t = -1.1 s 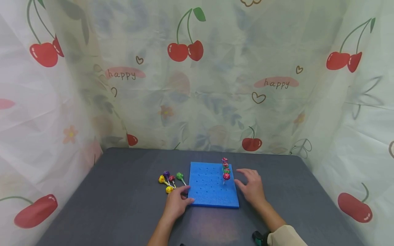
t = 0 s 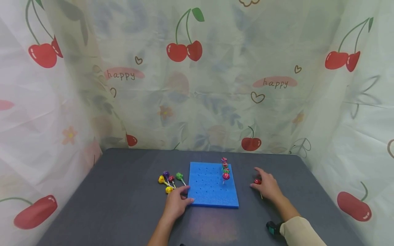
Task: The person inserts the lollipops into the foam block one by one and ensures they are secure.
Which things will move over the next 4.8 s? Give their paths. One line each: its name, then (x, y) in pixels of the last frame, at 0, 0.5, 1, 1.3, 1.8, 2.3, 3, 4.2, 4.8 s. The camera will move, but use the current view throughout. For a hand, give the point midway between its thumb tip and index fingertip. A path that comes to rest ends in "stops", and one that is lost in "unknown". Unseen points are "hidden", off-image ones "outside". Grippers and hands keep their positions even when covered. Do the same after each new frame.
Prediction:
red lollipop with yellow stick: (257, 182) (257, 182) (256, 182) (254, 181) (251, 177) (247, 174) (239, 174) (232, 179) (231, 180)
right hand: (251, 174) (254, 175) (252, 177) (251, 176) (247, 174) (243, 171) (235, 172) (230, 177) (228, 178)

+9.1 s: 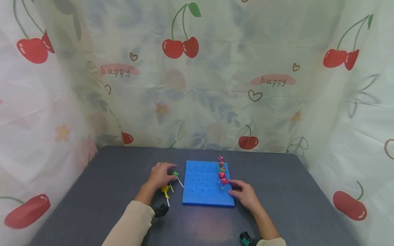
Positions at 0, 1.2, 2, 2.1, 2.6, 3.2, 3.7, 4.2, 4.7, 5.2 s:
green lollipop: (175, 174) (174, 171) (176, 157) (178, 156) (186, 156) (191, 157) (194, 158) stops
left hand: (178, 170) (176, 169) (178, 155) (180, 155) (188, 153) (194, 156) (197, 157) (197, 158) (192, 158) (184, 165)

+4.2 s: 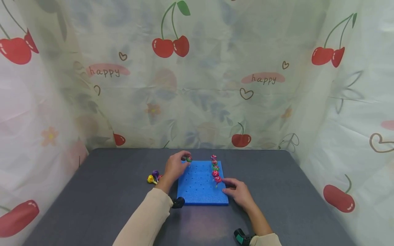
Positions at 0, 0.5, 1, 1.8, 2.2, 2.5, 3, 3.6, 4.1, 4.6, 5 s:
red lollipop with yellow stick: hidden hidden hidden (161, 177) (160, 177) (161, 176) (165, 167) (178, 161) (183, 163) (188, 163) (192, 162)
left hand: (191, 158) (186, 158) (177, 165) (164, 173) (163, 175) (164, 174) (168, 166) (180, 159) (185, 162) (189, 162) (194, 161)

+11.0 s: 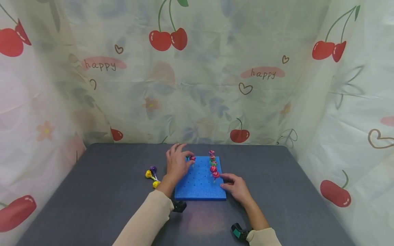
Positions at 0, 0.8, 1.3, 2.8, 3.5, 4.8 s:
left hand: (194, 157) (195, 157) (194, 157) (169, 165) (162, 166) (157, 165)

